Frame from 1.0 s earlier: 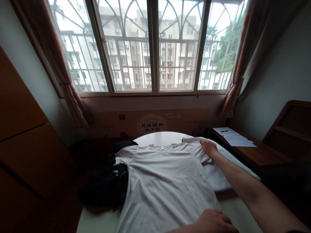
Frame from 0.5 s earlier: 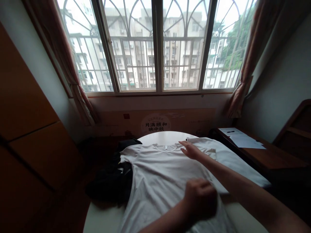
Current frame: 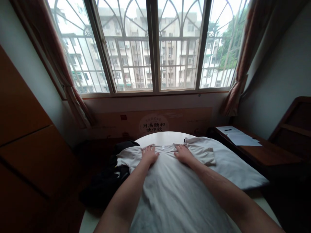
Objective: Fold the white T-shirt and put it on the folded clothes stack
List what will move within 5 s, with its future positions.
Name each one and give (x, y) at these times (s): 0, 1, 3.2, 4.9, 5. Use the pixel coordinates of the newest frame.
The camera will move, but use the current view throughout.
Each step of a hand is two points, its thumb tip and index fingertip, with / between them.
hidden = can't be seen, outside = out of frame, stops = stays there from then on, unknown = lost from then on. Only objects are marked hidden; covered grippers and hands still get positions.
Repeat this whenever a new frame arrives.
white T-shirt: (170, 193) (170, 193) (165, 200) (160, 199) (158, 198)
left hand: (158, 153)/(154, 147) (142, 153)/(142, 148) (123, 153)/(118, 154) (132, 167)/(134, 155) (131, 168)/(135, 157)
right hand: (175, 153)/(176, 147) (168, 171)/(166, 158) unknown

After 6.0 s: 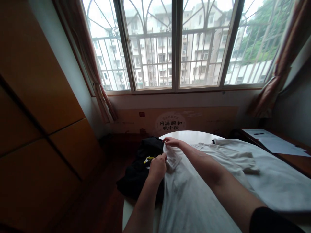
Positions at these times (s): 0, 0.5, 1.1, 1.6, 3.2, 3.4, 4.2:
left hand: (162, 161)/(166, 161) (161, 163)/(165, 164) (171, 169)/(177, 169) (170, 167)/(166, 163) (242, 179)/(240, 170) (271, 185)/(266, 173) (270, 181)/(264, 171)
right hand: (164, 145)/(162, 144) (164, 145)/(163, 145) (168, 153)/(163, 148) (167, 152)/(166, 145) unknown

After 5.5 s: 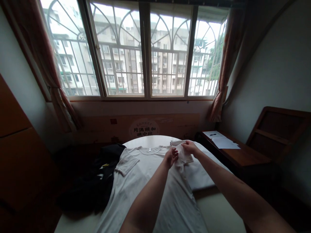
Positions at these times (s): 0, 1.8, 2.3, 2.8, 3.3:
left hand: (175, 145)/(178, 149) (175, 151)/(175, 148) (176, 159)/(177, 157) (180, 170)/(179, 169) (178, 155)/(177, 150)

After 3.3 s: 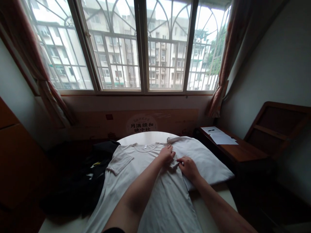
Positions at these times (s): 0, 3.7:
white T-shirt: (146, 188) outside
left hand: (174, 152)/(173, 147) outside
right hand: (180, 163)/(176, 161) outside

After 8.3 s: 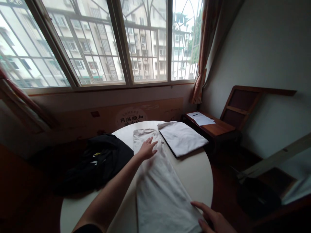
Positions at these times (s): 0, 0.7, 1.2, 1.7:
white T-shirt: hidden (160, 184) (158, 190) (156, 189)
left hand: (156, 151)/(157, 143) outside unknown

